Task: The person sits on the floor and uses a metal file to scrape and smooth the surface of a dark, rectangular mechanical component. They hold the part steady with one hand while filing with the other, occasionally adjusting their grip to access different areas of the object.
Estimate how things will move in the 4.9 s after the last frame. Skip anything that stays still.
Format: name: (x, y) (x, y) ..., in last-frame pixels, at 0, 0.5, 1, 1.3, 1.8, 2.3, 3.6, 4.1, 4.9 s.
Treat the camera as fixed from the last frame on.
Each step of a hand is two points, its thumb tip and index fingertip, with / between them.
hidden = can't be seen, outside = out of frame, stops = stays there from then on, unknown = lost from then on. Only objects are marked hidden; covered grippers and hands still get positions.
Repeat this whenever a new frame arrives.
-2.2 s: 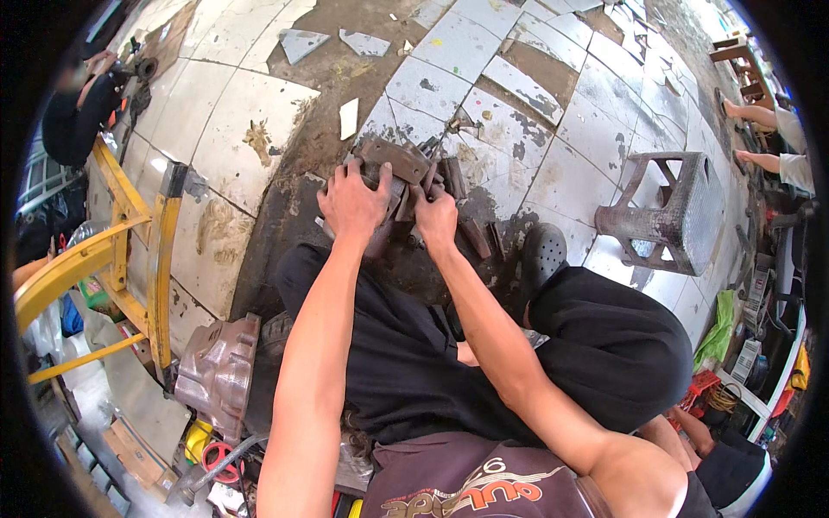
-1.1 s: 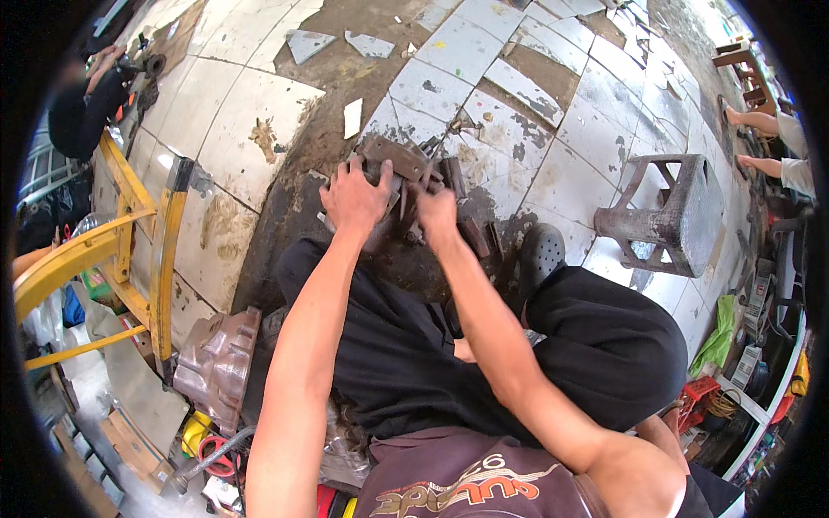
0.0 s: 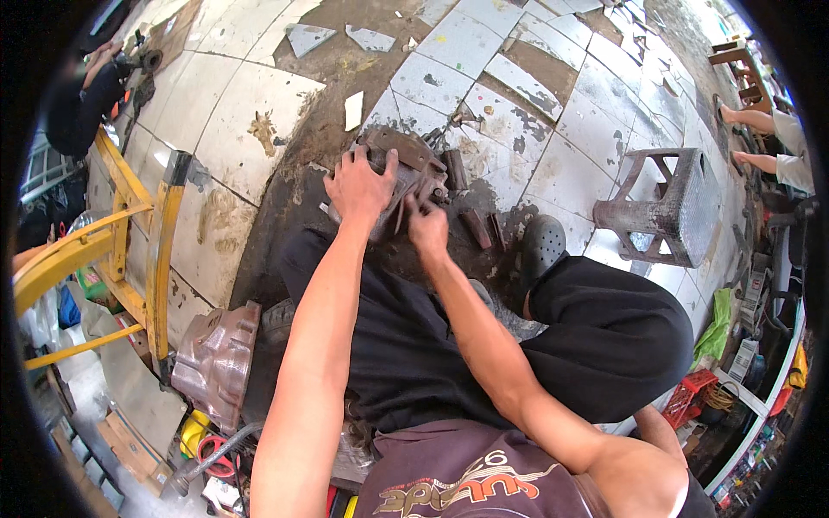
folded brown sandpaper: (424, 193) (446, 177) (445, 186) (454, 182) (431, 188) (430, 192) (431, 180) (440, 184) (424, 180)
left hand: (392, 154)/(359, 148) (394, 153)/(358, 147) (442, 205)/(438, 181) (443, 198)/(431, 189) (416, 198)/(406, 179) (415, 199)/(403, 186) (391, 164)/(372, 159) (380, 158)/(357, 151) (378, 158)/(357, 150)
right hand: (409, 193)/(415, 200) (430, 185)/(441, 184) (445, 191)/(450, 187) (459, 194)/(460, 185) (431, 206)/(429, 190) (425, 208)/(429, 185) (418, 180)/(432, 178) (432, 191)/(436, 188) (406, 176)/(442, 168)

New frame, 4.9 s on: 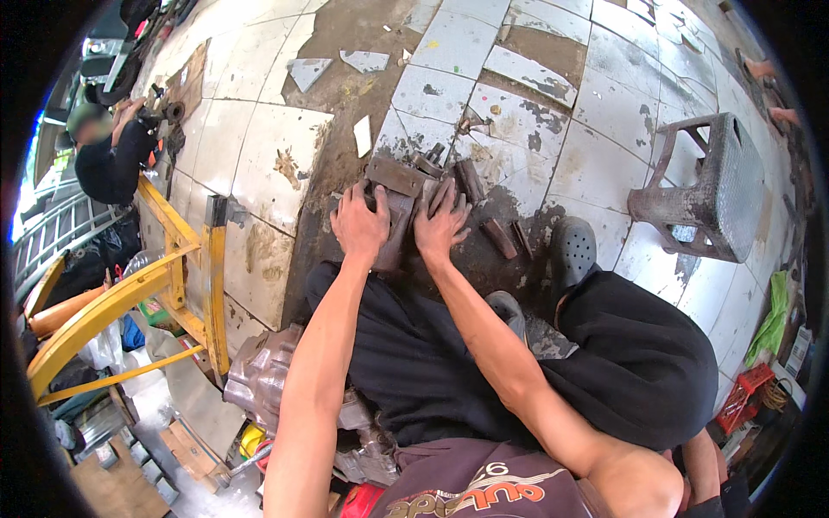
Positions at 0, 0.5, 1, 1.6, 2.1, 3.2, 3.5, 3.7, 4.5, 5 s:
folded brown sandpaper: (437, 197) (444, 183) (441, 174) (443, 186) (444, 191) (434, 202) (444, 192) (438, 207) (464, 148) (498, 169)
right hand: (417, 196)/(455, 182) (421, 189)/(469, 172) (426, 174)/(471, 159) (425, 187)/(470, 173) (430, 191)/(471, 176) (422, 198)/(461, 186) (433, 187)/(470, 172) (424, 202)/(458, 182) (464, 157)/(481, 136) (489, 176)/(490, 176)

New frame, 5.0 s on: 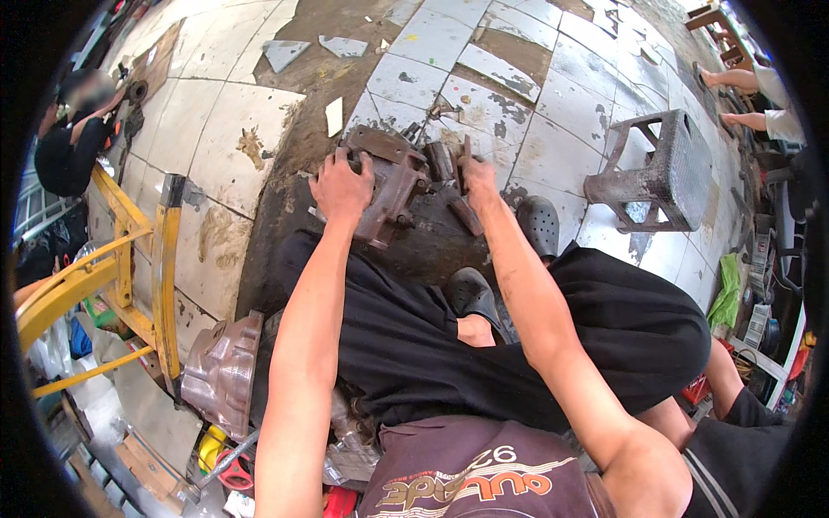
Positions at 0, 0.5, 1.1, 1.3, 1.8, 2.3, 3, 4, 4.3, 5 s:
folded brown sandpaper: (466, 153) (441, 174) (466, 179) (479, 175) (468, 178) (443, 150) (463, 164) (450, 164) (445, 165) (464, 177)
left hand: (364, 156)/(341, 151) (369, 154)/(344, 148) (365, 155)/(341, 150) (366, 155)/(343, 150) (365, 157)/(342, 151) (364, 159)/(343, 153) (370, 155)/(347, 149) (453, 157)/(438, 156) (441, 160)/(436, 162) (384, 166)/(368, 155)
right hand: (458, 158)/(457, 160) (437, 177)/(444, 173) (462, 184)/(471, 177) (477, 179)/(483, 178) (465, 176)/(473, 174) (444, 163)/(448, 144) (463, 153)/(459, 151) (452, 167)/(458, 156) (454, 163)/(459, 158) (460, 187)/(459, 170)

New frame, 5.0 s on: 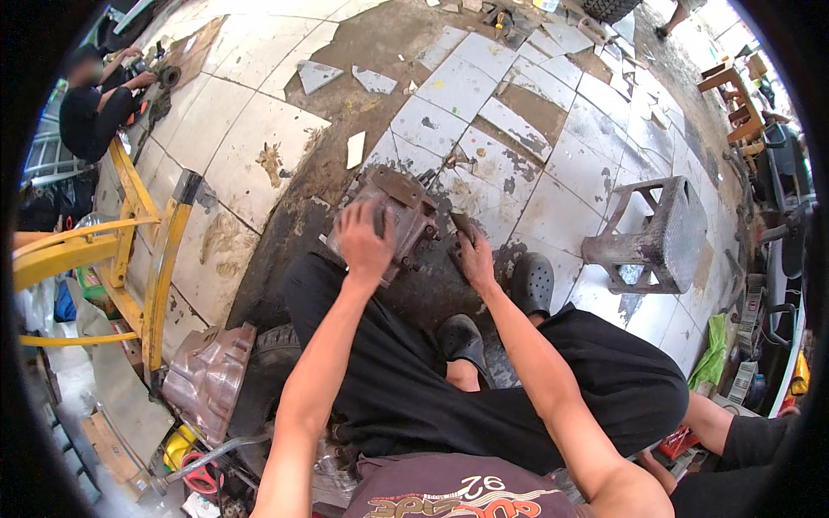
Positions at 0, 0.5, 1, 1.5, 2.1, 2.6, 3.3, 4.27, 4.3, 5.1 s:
folded brown sandpaper: (464, 228) (440, 236) (431, 230) (436, 225) (439, 231) (435, 233) stops
left hand: (393, 211)/(379, 197) (389, 202)/(360, 192) stops
right hand: (459, 237)/(460, 221) (441, 254)/(430, 222) (450, 249)/(428, 218) (455, 245)/(429, 216) (453, 251)/(428, 219) (443, 256)/(429, 219) (450, 254)/(431, 215) (457, 240)/(429, 214) (457, 240)/(429, 214) (448, 250)/(428, 213)

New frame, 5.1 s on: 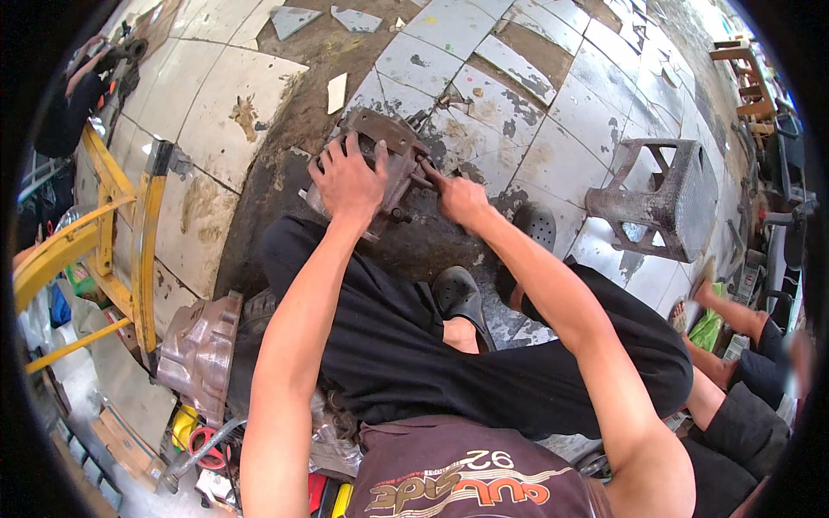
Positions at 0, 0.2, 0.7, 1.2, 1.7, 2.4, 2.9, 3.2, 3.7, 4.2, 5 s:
folded brown sandpaper: (430, 172) (437, 172) (434, 181) (437, 175) (417, 159) (429, 178) (431, 178) (430, 179) (438, 182) (441, 176) (434, 175)
right hand: (446, 198)/(424, 157) (458, 187)/(429, 158) (451, 203)/(433, 181) (437, 185)/(440, 173) (419, 179)/(422, 170) (437, 204)/(429, 166) (442, 197)/(426, 162) (432, 193)/(422, 158) (443, 193)/(431, 167) (435, 182)/(436, 175) (434, 169)/(438, 172)

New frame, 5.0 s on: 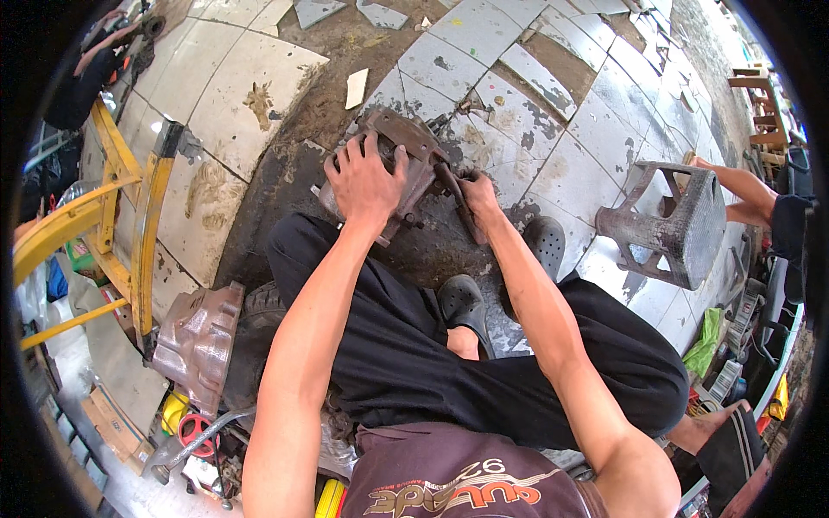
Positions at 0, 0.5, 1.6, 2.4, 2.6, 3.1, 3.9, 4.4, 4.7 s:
right hand: (449, 174)/(453, 177) (440, 169)/(441, 155) (438, 168)/(430, 179) (436, 175)/(428, 183) (447, 170)/(441, 171) (440, 170)/(434, 177) (441, 170)/(430, 174) (444, 163)/(431, 162) (444, 164)/(432, 170)

